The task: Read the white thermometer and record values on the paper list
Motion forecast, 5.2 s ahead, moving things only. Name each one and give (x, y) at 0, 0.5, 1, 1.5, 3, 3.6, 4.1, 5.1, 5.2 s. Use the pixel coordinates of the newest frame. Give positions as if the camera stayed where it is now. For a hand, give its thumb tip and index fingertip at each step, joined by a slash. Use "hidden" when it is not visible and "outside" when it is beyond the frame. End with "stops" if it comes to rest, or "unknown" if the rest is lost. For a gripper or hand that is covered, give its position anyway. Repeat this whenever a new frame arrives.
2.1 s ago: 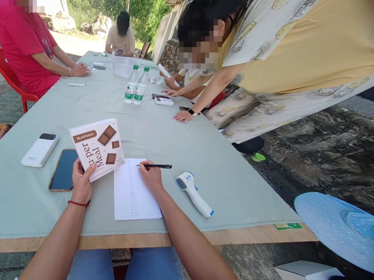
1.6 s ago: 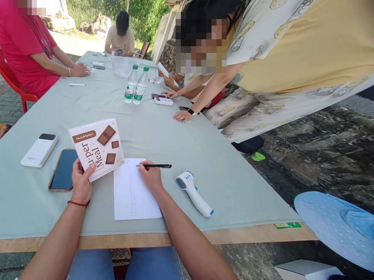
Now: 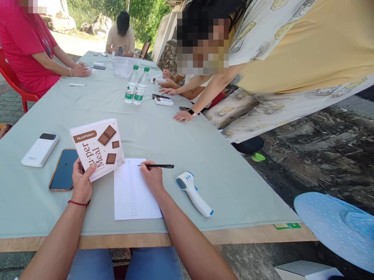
white meal box with chocolate pictures: (98, 149) (98, 149) (97, 148) (97, 149) (109, 155) (112, 158) stops
black pen: (157, 166) (157, 166) (157, 166) (157, 166) (159, 183) stops
white and blue infrared thermometer: (193, 192) (193, 192) (193, 192) (193, 192) (176, 179) (138, 180) (134, 178) stops
right hand: (142, 166)/(141, 167) (143, 166)/(141, 167) (144, 166)/(142, 166) (143, 165)/(142, 167) (170, 185)/(172, 178) (128, 182)/(126, 186) (125, 182)/(124, 189) (125, 181)/(123, 185) (125, 181)/(124, 184)

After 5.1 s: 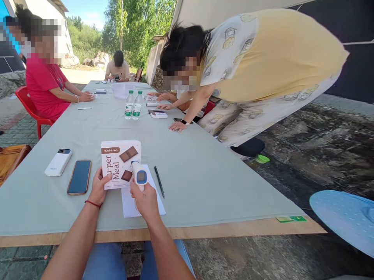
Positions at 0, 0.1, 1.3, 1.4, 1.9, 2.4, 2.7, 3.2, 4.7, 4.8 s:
white meal box with chocolate pictures: (120, 163) (120, 163) (119, 163) (118, 163) (119, 163) (119, 163) (119, 163) (119, 163) (107, 157) (107, 157)
white and blue infrared thermometer: (139, 178) (139, 178) (141, 180) (142, 182) (147, 185) (146, 187) (146, 196) (150, 197) (188, 183) (188, 183)
left hand: (112, 173)/(109, 165) (112, 173)/(108, 165) (111, 173)/(108, 166) (111, 173)/(108, 166) (111, 174)/(109, 164) (111, 173)/(108, 166) (111, 173)/(108, 165) (111, 173)/(108, 165) (105, 169)/(97, 164) (105, 169)/(98, 165)
right hand: (132, 181)/(131, 186) (131, 181)/(131, 186) (132, 184)/(130, 188) (133, 185)/(131, 190) (137, 188)/(135, 190) (135, 193)/(133, 192) (139, 207)/(133, 205) (140, 207)/(135, 202) (168, 182)/(168, 185) (162, 184)/(163, 190)

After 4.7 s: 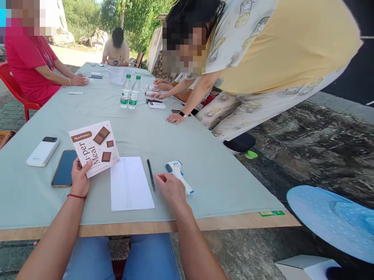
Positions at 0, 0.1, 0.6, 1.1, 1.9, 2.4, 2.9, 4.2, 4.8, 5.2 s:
black pen: (151, 174) (151, 174) (160, 166) (147, 163) (146, 164) (146, 164) (147, 164) stops
right hand: (158, 175)/(158, 178) (152, 177)/(153, 183) (149, 164)/(149, 164) (138, 166)/(138, 166) stops

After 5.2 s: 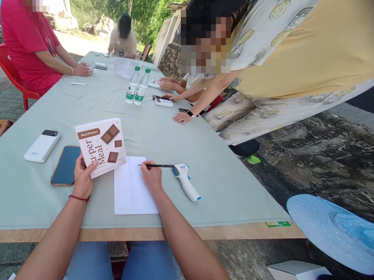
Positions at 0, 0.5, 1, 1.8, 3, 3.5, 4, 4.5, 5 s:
white meal box with chocolate pictures: (101, 146) (102, 146) (101, 146) (100, 146) (115, 156) (117, 156) (120, 158) stops
black pen: (157, 166) (157, 166) (156, 165) hidden (154, 177) stops
white and blue infrared thermometer: (186, 181) (186, 181) (186, 181) (186, 181) (177, 170) (141, 178) (137, 177) stops
left hand: (97, 160)/(89, 154) (97, 160)/(89, 154) (97, 160)/(89, 154) (96, 159)/(89, 153) (104, 166)/(101, 156) (106, 167)/(103, 157) (108, 169)/(105, 157) stops

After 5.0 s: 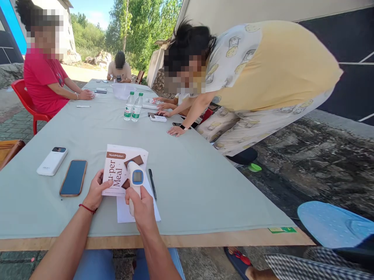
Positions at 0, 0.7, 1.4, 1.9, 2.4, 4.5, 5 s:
white meal box with chocolate pictures: (124, 170) (125, 170) (117, 166) (115, 164) (115, 164) hidden (112, 158)
black pen: (153, 184) (153, 184) (153, 184) (153, 184) (153, 184) (157, 178) (156, 177)
white and blue infrared thermometer: (136, 183) (136, 183) (140, 188) (146, 198) (149, 199) (178, 183) (178, 183)
left hand: (113, 180)/(110, 170) (113, 181)/(110, 170) (109, 176)/(105, 166) stops
right hand: (128, 187)/(128, 194) (128, 187)/(127, 192) (131, 195)/(129, 198) (134, 208)/(127, 204) (136, 208)/(130, 206) (142, 177)/(142, 177) (142, 177)/(142, 178)

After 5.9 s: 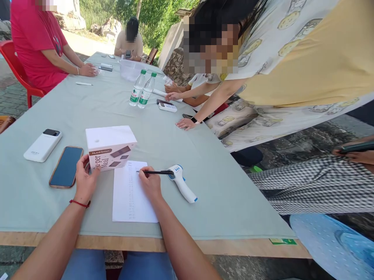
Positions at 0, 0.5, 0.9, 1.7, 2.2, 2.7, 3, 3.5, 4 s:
black pen: (155, 172) (156, 172) (157, 172) (157, 172) (158, 172) (158, 173) (159, 173) (160, 173) (167, 172)
left hand: (102, 166)/(89, 155) (101, 165)/(89, 156) (101, 166)/(88, 156) (101, 166)/(89, 155) (101, 166)/(89, 156) (101, 165)/(89, 156) (101, 165)/(88, 155) (101, 165)/(88, 155) (106, 163)/(95, 149)
right hand: (141, 172)/(140, 173) (141, 172)/(140, 173) (142, 172)/(142, 173) (142, 172)/(142, 172) (144, 172)/(143, 173) (143, 172)/(142, 173) (145, 172)/(144, 173) (145, 172)/(146, 172) (154, 178)/(153, 177)

